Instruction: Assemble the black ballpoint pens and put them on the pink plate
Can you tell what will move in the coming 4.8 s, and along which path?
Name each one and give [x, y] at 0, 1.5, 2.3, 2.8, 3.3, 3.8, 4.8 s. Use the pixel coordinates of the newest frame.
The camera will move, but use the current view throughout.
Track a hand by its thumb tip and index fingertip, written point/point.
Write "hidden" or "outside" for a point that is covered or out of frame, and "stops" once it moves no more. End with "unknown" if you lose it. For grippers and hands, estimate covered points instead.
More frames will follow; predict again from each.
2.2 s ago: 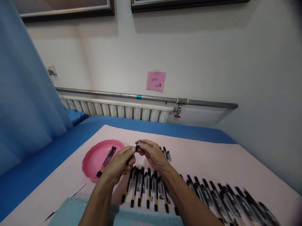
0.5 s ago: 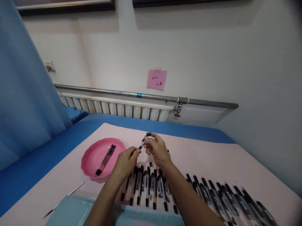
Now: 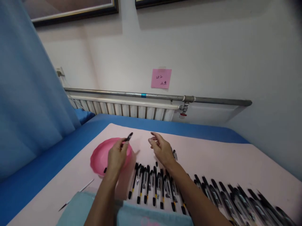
black ballpoint pen: [124, 144] [115, 159] stops
black ballpoint pen: [157, 163] [130, 155] [138, 152] [142, 152] [145, 152] [145, 152] [140, 153]
thin black ink refill: hidden hidden [155, 148] [162, 134] [159, 136] [159, 136] [145, 142]
left hand: [126, 142]/[127, 140] [135, 144]/[135, 147] [143, 148]/[142, 153] [148, 148]/[150, 147] [149, 148]/[152, 148] [149, 148]/[152, 146] [144, 145]/[147, 143]
right hand: [150, 139]/[149, 134] [159, 147]/[157, 146] [158, 153]/[155, 148] [164, 132]/[165, 128] [162, 132]/[163, 129] [163, 132]/[164, 129] [169, 167]/[166, 165]

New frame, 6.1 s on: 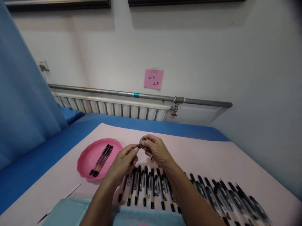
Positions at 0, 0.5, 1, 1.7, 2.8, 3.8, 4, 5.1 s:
clear pen cap with black clip: [152, 159] [152, 159] [152, 159] [152, 159] [152, 159] [152, 159] [153, 157] [142, 143]
left hand: [139, 147]/[141, 147] [137, 146]/[138, 150] [136, 145]/[136, 152] [135, 145]/[135, 151] [135, 146]/[136, 151] [135, 147]/[137, 152] [135, 148]/[136, 153] [134, 149]/[136, 155]
right hand: [142, 142]/[142, 142] [140, 142]/[140, 142] [138, 142]/[137, 143] [137, 142]/[134, 139] [137, 142]/[134, 141] [148, 142]/[144, 141] [156, 154]/[152, 152] [145, 143]/[140, 142]

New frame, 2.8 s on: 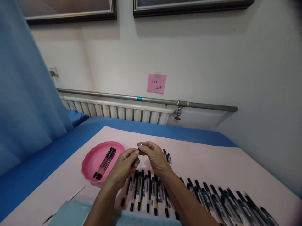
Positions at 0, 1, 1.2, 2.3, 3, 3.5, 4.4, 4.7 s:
black ballpoint pen: [134, 158] [133, 154] [133, 155] [132, 155] [134, 157] [111, 147] [108, 151] [107, 165]
black ballpoint pen: hidden hidden hidden hidden hidden hidden [161, 158] [153, 155]
clear pen cap with black clip: [156, 163] [156, 163] [156, 161] [146, 147] [143, 153] [116, 139] hidden hidden
left hand: [139, 150]/[140, 155] [138, 151]/[140, 156] [138, 151]/[139, 157] [137, 153]/[139, 159] [138, 156]/[141, 157] [115, 145]/[117, 144] [112, 148]/[110, 145] [130, 152]/[130, 150]
right hand: [140, 146]/[138, 144] [151, 146]/[147, 145] [159, 158]/[155, 157] [148, 148]/[143, 146] [146, 150]/[139, 151] [148, 144]/[146, 140] [164, 158]/[160, 158] [158, 162]/[154, 155]

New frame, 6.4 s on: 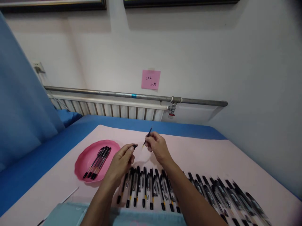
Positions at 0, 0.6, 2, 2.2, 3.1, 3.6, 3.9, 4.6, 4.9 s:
black ballpoint pen: [130, 152] [131, 154] [120, 170] [108, 195] outside outside outside [149, 166] [153, 162]
thin black ink refill: [148, 137] [150, 135] [124, 148] hidden hidden hidden hidden hidden hidden
left hand: [134, 147]/[136, 145] [135, 148]/[138, 146] [124, 155]/[129, 151] [109, 180]/[116, 175] [104, 214]/outside [105, 217]/[106, 225] [106, 217]/[110, 218] [154, 151]/[155, 150] [156, 150]/[158, 150]
right hand: [147, 139]/[145, 139] [151, 133]/[152, 134] [203, 199]/[199, 197] [209, 219]/[205, 214] outside outside outside [186, 163]/[180, 163] [172, 159]/[168, 158]

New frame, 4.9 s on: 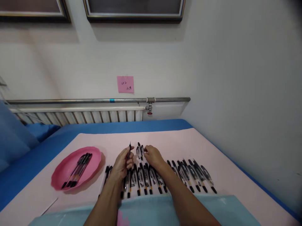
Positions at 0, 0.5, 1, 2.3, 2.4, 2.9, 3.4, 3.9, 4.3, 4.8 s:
black ballpoint pen: [128, 157] [129, 153] [134, 157] [132, 159] [132, 159] [132, 156] stops
left hand: [130, 146]/[133, 146] [131, 146]/[134, 147] [137, 150]/[139, 153] [137, 152]/[140, 157] [137, 151]/[139, 157] [137, 150]/[138, 155] [137, 150]/[138, 155] [136, 149]/[138, 155] [136, 150]/[137, 156] [135, 152]/[138, 153]
right hand: [147, 152]/[144, 152] [147, 153]/[143, 153] [142, 143]/[139, 141] [139, 149]/[139, 150] [139, 150]/[139, 150] [137, 147]/[137, 148] [137, 147]/[136, 148] [137, 148]/[135, 147] [137, 148]/[136, 149] [140, 144]/[138, 147]

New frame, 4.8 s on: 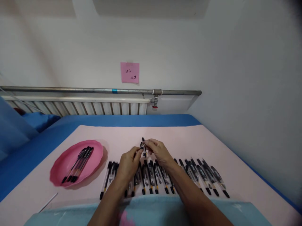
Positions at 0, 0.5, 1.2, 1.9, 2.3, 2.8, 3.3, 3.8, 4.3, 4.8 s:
black ballpoint pen: [137, 153] [133, 151] [135, 153] [104, 142] [86, 155] [85, 165] stops
black ballpoint pen: [144, 147] [144, 147] [144, 147] [144, 147] [144, 147] [144, 147] [148, 146] [151, 143] [128, 153] [127, 149]
clear pen cap with black clip: hidden hidden [148, 140] [113, 135] hidden hidden hidden hidden hidden hidden
left hand: [141, 150]/[144, 151] [137, 148]/[140, 151] [139, 151]/[142, 155] [109, 143]/[111, 142] [92, 153]/[89, 155] [130, 152]/[131, 149] [133, 154]/[134, 151] [134, 152]/[135, 151] [128, 144]/[128, 146] [128, 144]/[131, 141]
right hand: [147, 141]/[144, 144] [149, 148]/[147, 148] [147, 140]/[148, 140] [142, 143]/[141, 142] [150, 141]/[148, 141] [146, 151]/[145, 149] [153, 152]/[151, 151] [154, 149]/[152, 146] [134, 165]/[132, 160] [150, 140]/[150, 141]

